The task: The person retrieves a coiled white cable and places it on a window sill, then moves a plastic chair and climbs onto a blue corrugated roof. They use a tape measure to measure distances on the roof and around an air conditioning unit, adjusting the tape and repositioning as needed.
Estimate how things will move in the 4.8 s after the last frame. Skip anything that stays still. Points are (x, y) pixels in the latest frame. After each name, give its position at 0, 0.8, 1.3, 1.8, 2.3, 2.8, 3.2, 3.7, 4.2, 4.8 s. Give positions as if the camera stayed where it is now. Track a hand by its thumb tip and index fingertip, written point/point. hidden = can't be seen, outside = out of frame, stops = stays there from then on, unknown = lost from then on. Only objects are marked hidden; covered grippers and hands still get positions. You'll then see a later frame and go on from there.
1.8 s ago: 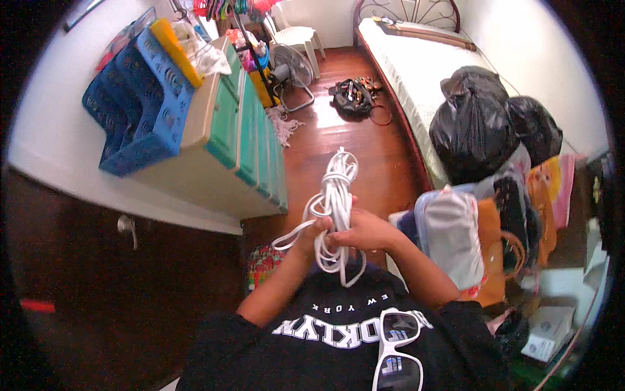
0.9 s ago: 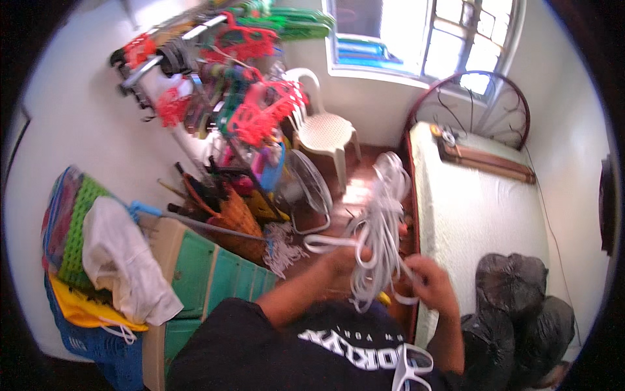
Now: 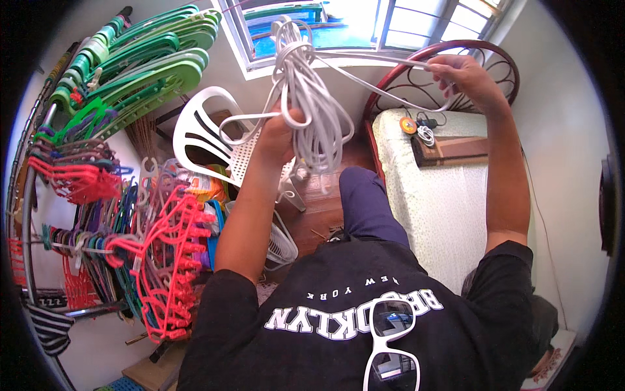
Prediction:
coiled white extension cord: (305, 93) outside outside outside outside outside outside outside (315, 3) (333, 53)
left hand: (301, 110)/(317, 90) (286, 23)/(285, 29) (261, 15)/(268, 18) (329, 56)/(322, 60) (320, 6)/(319, 9) outside outside outside (285, 223)/(242, 209) (389, 353)/(370, 356)
right hand: (430, 61)/(424, 63) outside outside outside outside (343, 33)/(344, 29) outside outside outside outside

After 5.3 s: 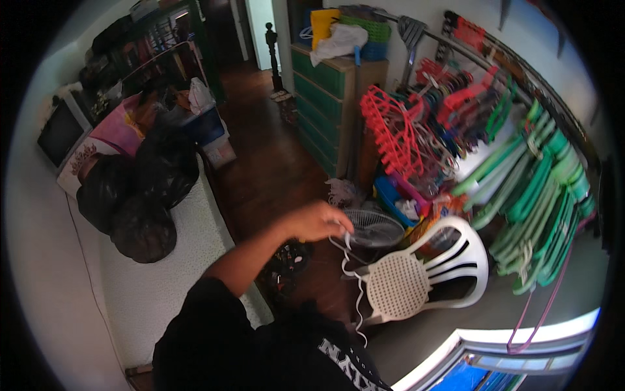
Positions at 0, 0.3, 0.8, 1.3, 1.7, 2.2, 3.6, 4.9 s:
coiled white extension cord: (352, 269) (340, 237) outside outside outside outside outside (463, 241)
white plastic chair: (408, 282) (408, 282) (408, 282) (408, 282) (408, 282) (408, 282) (411, 280) (383, 260)
left hand: (344, 233)/(352, 232) (301, 195)/(313, 192) (383, 353)/(393, 341) (379, 390)/(390, 369) outside (383, 374)/(380, 374) (452, 286)/(454, 282) (413, 192)/(414, 185)
right hand: (418, 379)/(429, 374) (378, 345)/(394, 329) outside outside outside outside (437, 355)/(445, 360) (467, 238)/(466, 239)

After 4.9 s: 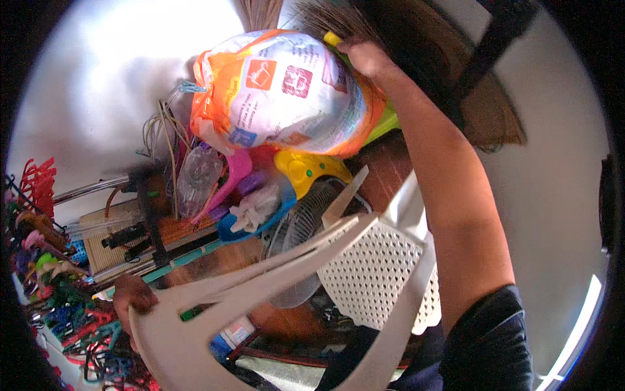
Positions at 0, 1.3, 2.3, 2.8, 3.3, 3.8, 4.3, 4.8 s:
coiled white extension cord: (342, 54) (326, 35) hidden hidden hidden hidden hidden hidden
white plastic chair: (337, 279) (320, 260) hidden hidden (340, 176) (367, 216) (375, 268) (374, 270)
left hand: (156, 339)/(150, 313) (159, 274)/(156, 266) unknown
right hand: (333, 45)/(338, 44) (323, 36)/(332, 43) (322, 34)/(329, 40) outside/(466, 381) outside outside outside outside

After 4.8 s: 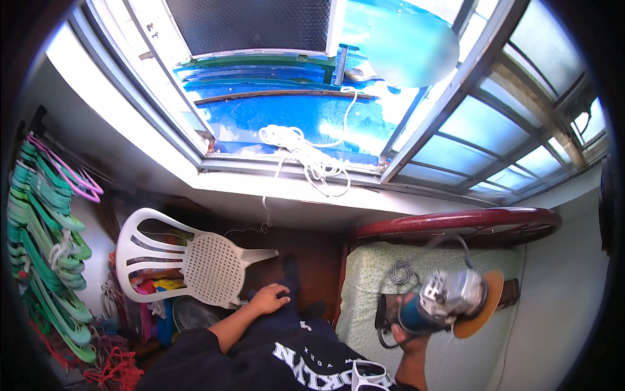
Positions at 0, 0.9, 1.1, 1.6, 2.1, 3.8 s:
blue angle grinder with orange disc: (441, 305) (391, 102) (391, 118) (391, 128) hidden (382, 123)
left hand: (288, 299)/(287, 291) (217, 320)/(216, 321) (238, 338)/(240, 339) (270, 365)/(271, 366) (275, 350)/(275, 349) outside/(90, 375)
right hand: (383, 321)/(395, 308) (376, 111)/(398, 117) (381, 123)/(402, 129) (383, 127)/(401, 132) (358, 107)/(366, 101) (560, 99)/(535, 55)

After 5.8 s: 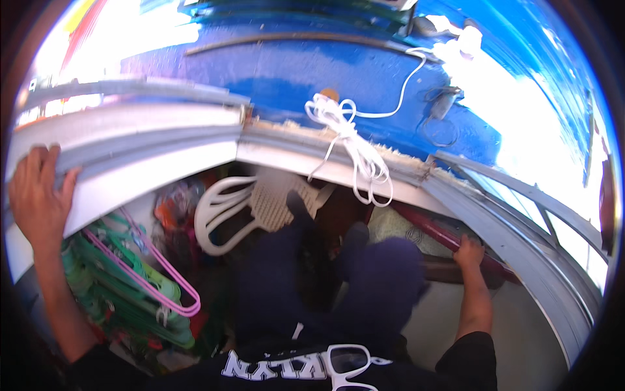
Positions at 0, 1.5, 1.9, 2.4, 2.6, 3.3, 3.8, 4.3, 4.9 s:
left hand: (61, 174)/(50, 150) (105, 143)/(98, 130) unknown

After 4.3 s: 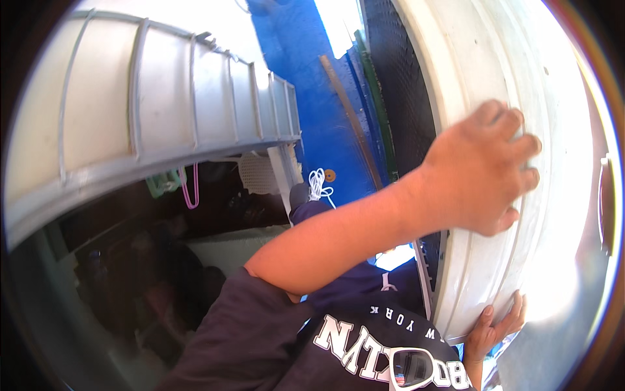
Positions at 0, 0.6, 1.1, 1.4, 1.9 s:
left hand: (510, 205)/(522, 180) (476, 301)/(468, 279) (489, 295)/(474, 280) (481, 296)/(471, 288) (480, 286)/(469, 283)
right hand: (490, 307)/(516, 295) (551, 298)/(564, 276) (547, 276)/(554, 252) (547, 258)/(552, 235) (560, 258)/(566, 236)

